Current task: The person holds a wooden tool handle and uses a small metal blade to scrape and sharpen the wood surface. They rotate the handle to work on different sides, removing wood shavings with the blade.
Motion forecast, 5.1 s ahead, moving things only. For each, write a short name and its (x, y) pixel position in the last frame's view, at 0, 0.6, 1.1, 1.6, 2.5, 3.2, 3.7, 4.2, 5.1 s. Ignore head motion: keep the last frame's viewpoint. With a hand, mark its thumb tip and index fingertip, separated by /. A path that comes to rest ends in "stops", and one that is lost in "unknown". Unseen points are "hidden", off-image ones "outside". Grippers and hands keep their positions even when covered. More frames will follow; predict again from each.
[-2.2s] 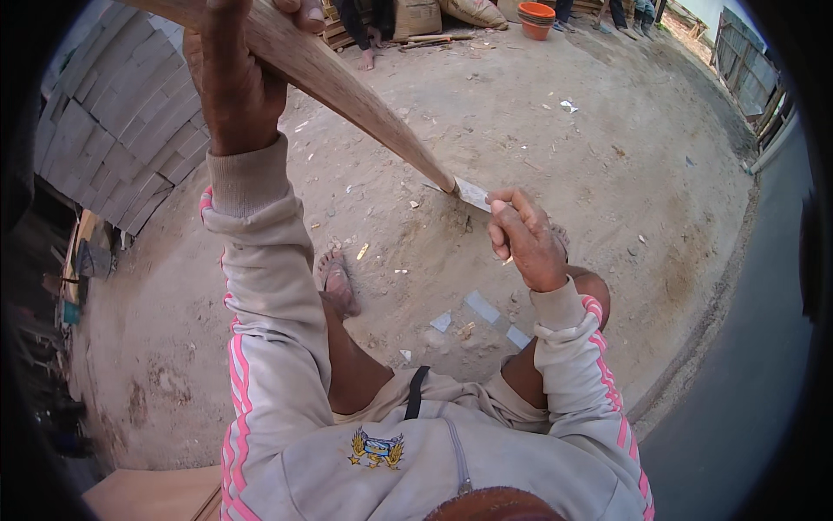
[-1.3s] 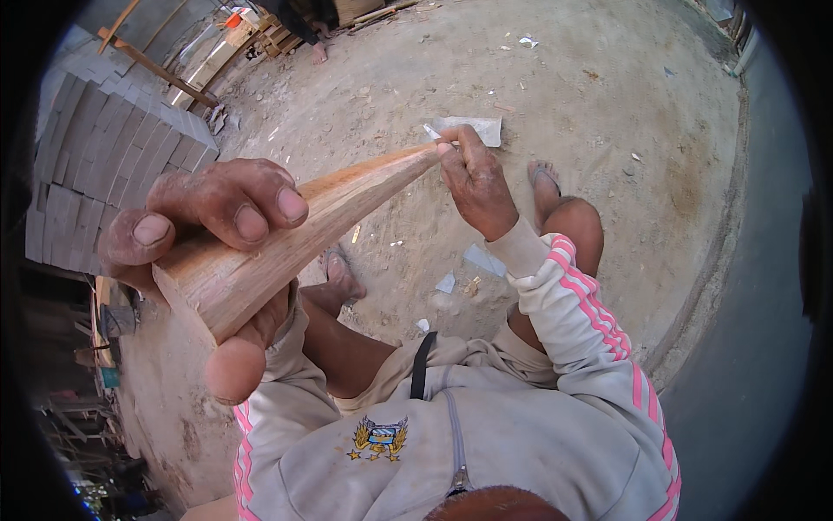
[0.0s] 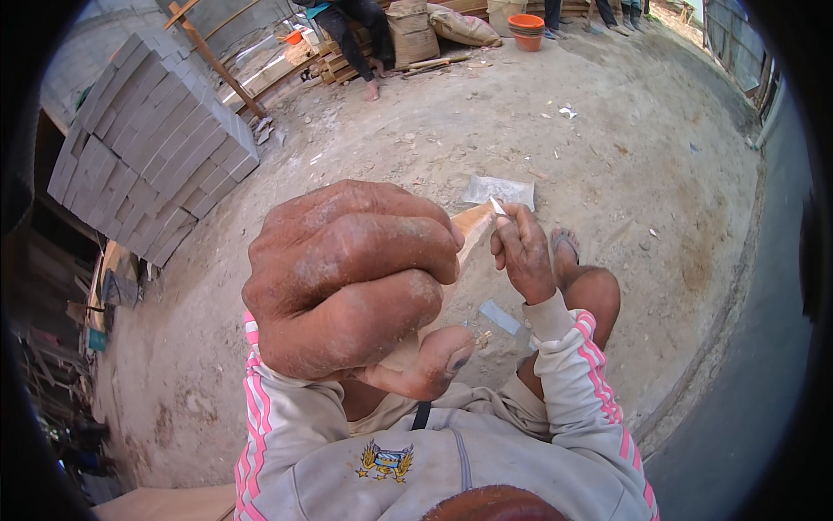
shovel with wooden handle: (469, 228) (456, 237) (455, 247) (464, 248) (408, 250) (396, 253) (388, 254) (396, 255) (394, 257)
small glass scraper blade: (497, 207) (494, 213) (494, 208) (465, 218) (444, 225) (420, 232) (429, 230) stops
left hand: (491, 369)/(427, 287) (486, 389)/(424, 301) (462, 362)/(399, 274) (314, 369)/(295, 300) (278, 364)/(261, 318) (257, 360)/(244, 321) (252, 356)/(241, 322) (254, 373)/(245, 334) (262, 389)/(250, 348)
right hand: (503, 218)/(496, 217) (501, 219)/(492, 222) (502, 220)/(496, 214) (474, 232)/(475, 220) (451, 246)/(454, 231) (439, 244)/(441, 235) (439, 243)/(441, 234) (435, 252)/(435, 244) (432, 251)/(428, 241)

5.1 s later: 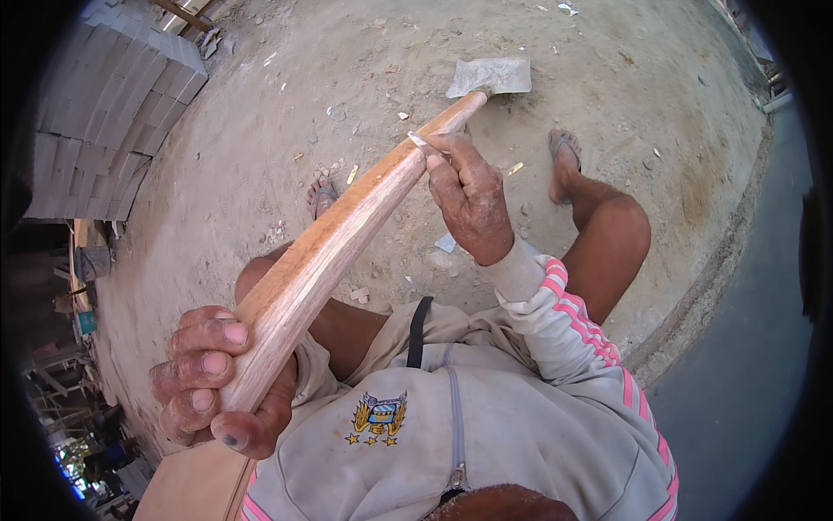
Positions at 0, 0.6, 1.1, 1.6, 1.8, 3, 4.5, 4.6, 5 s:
shovel with wooden handle: (377, 190) (357, 197) (354, 204) (350, 208) (357, 201) (349, 225) (378, 196) (376, 197) (371, 203)
small glass scraper blade: (419, 142) (403, 146) (376, 165) (396, 150) (397, 159) (491, 198) (512, 230) stops
left hand: (230, 443)/(194, 395) (219, 425)/(187, 379) (222, 430)/(190, 382) (208, 413)/(182, 365) (217, 429)/(186, 380) (269, 359)/(235, 337) (330, 268)/(312, 248) (333, 265)/(315, 246) (342, 256)/(321, 240)
right hand: (427, 164)/(420, 149) (418, 167)/(411, 154) (400, 187)/(390, 168) (409, 171)/(404, 157) (411, 187)/(406, 172) (493, 182)/(489, 179) (511, 234)/(516, 228) stops

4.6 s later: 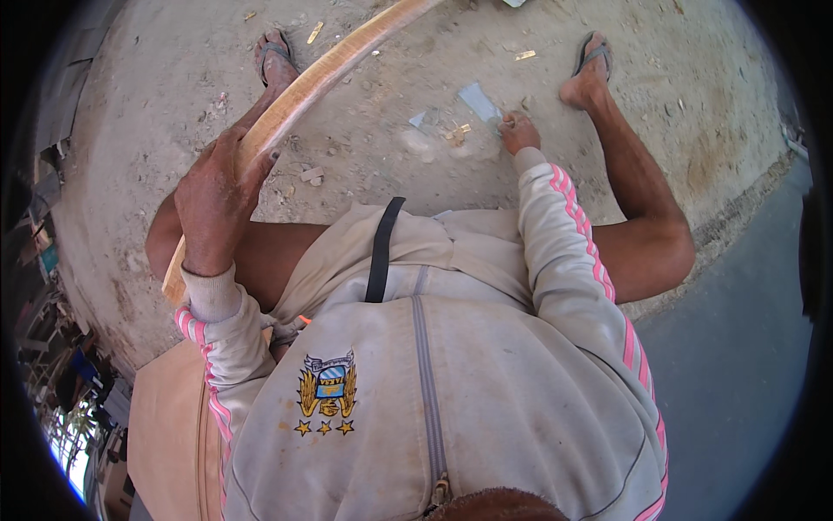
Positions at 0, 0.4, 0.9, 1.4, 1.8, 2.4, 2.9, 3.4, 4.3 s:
shovel with wooden handle: (338, 60) (331, 67) (331, 71) (338, 61) (341, 57) (335, 63) (321, 76) (309, 85) (324, 58)
greenish glass scraper blade: hidden hidden (379, 164) (379, 164) (379, 164) (379, 164) (379, 164) (373, 165) (379, 94)
left hand: (269, 155)/(246, 131) (282, 142)/(255, 121) (282, 143)/(257, 119) (280, 146)/(255, 119) (282, 144)/(253, 116) (282, 146)/(255, 117) (286, 143)/(260, 113) (290, 139)/(262, 97) (322, 132)/(306, 74)
right hand: (501, 125)/(507, 119) (503, 126)/(508, 118) (478, 142)/(483, 143) (509, 117)/(516, 113) (507, 108)/(513, 105) (495, 91)/(500, 86) (458, 112)/(463, 108) (393, 168)/(396, 155) (422, 86)/(426, 62)

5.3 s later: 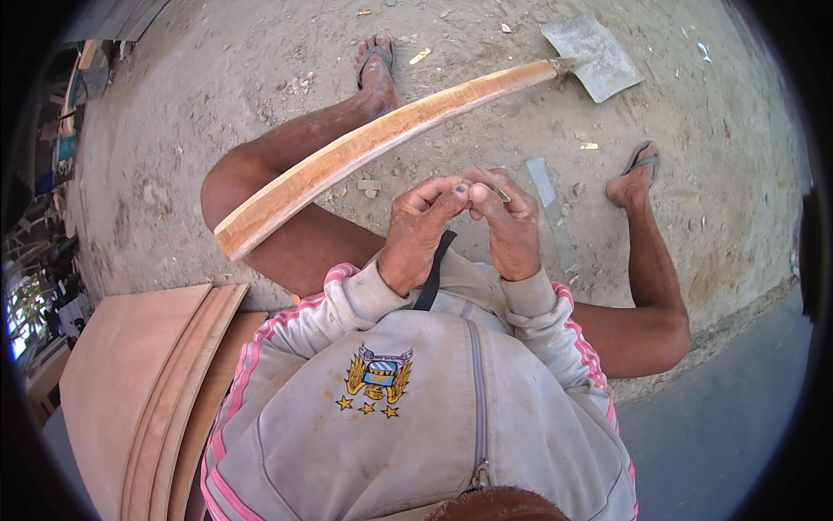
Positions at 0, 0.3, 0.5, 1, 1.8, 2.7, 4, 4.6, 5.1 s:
shovel with wooden handle: (416, 117) (416, 117) (421, 116) (501, 122) (586, 470) (715, 429) (699, 446) (701, 400) (683, 436)
greenish glass scraper blade: (489, 191) (481, 185) (489, 141) (619, 149) (655, 305) (704, 338) (678, 377) (663, 356) (689, 348)
left hand: (463, 191)/(472, 185) (400, 190)/(400, 172) (340, 178)/(320, 147) (416, 242)/(342, 93) (298, 462)/(270, 431) (351, 517)/outside outside outside outside
right hand: (476, 192)/(469, 173) (486, 163)/(476, 161) (484, 143)/(480, 142) (535, 118)/(540, 107) (553, 161)/(561, 156) (598, 193)/(599, 174) (595, 239)/(598, 220) (592, 244)/(599, 228) (608, 209)/(609, 196)

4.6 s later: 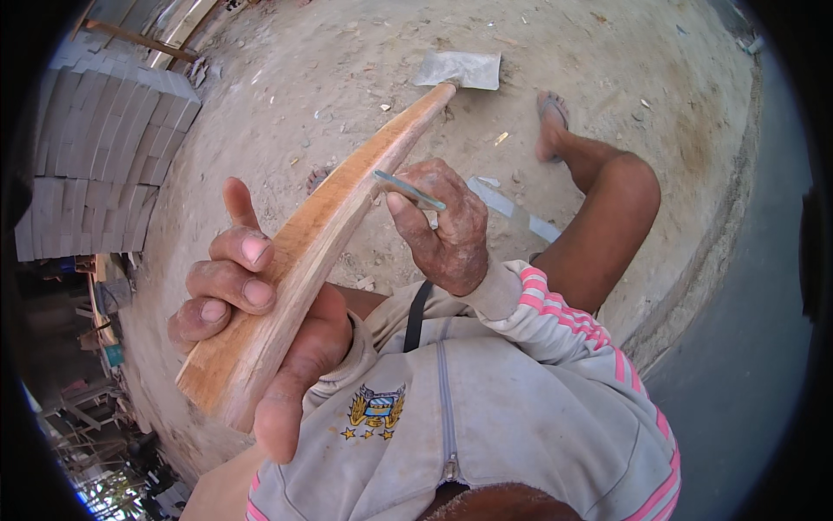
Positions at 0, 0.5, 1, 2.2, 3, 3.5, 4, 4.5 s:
shovel with wooden handle: (364, 172) (366, 189) (331, 221) (335, 232) (312, 205) (289, 218) (278, 230) (298, 218)
greenish glass scraper blade: (409, 190) (432, 159) (366, 271) (440, 195) (370, 187) (398, 175) (388, 170) (390, 168)
left hand: (299, 462)/(218, 309) (308, 453)/(240, 325) (312, 448)/(239, 325) (240, 415)/(239, 320) (208, 386)/(216, 316) (203, 373)/(213, 315) (217, 396)/(233, 329) (212, 402)/(229, 330)
right hand: (399, 190)/(401, 179) (417, 165)/(419, 158) (347, 278)/(345, 263) (424, 219)/(411, 203) (366, 195)/(379, 191) (381, 188)/(385, 185) (385, 182)/(394, 179) (385, 185)/(394, 183)

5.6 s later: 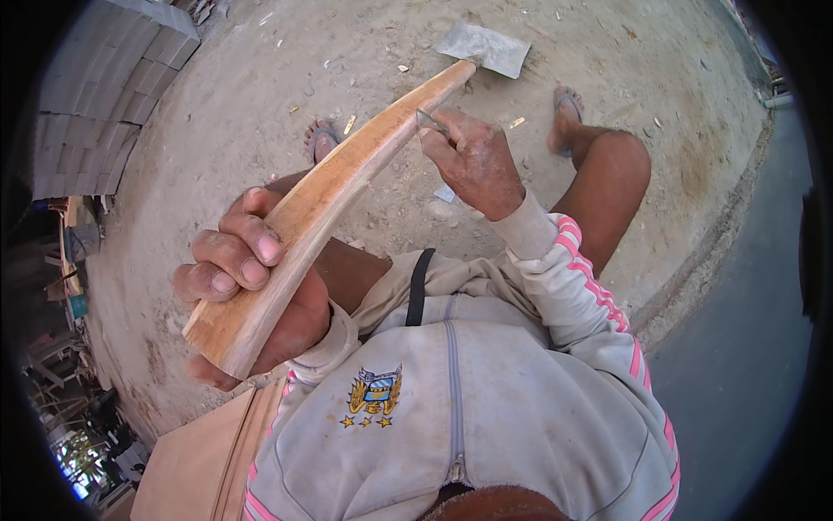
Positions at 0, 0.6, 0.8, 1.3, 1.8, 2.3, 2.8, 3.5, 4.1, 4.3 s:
shovel with wooden handle: (375, 143) (397, 133) (424, 136) (365, 147) (398, 153) (422, 125) (416, 59) outside (197, 46) (245, 17)
greenish glass scraper blade: (433, 124) (400, 163) (447, 123) (550, 127) (558, 145) (561, 145) (572, 146) (549, 143) (451, 97) (461, 120)
left hand: (199, 392)/(232, 292) (197, 414)/(218, 282) (205, 426)/(235, 290) (191, 312)/(229, 248) (317, 301)/(291, 274) (421, 157)/(409, 153) (410, 106)/(403, 111) outside (228, 27)/(236, 40) outside/(288, 13)
right hand: (429, 137)/(437, 138) (402, 174)/(417, 174) (435, 134)/(447, 138) (531, 119)/(530, 127) (574, 123)/(568, 131) (569, 132)/(564, 140) (579, 128)/(576, 135) (558, 118)/(558, 131) (453, 84)/(456, 94) (466, 90)/(468, 100)

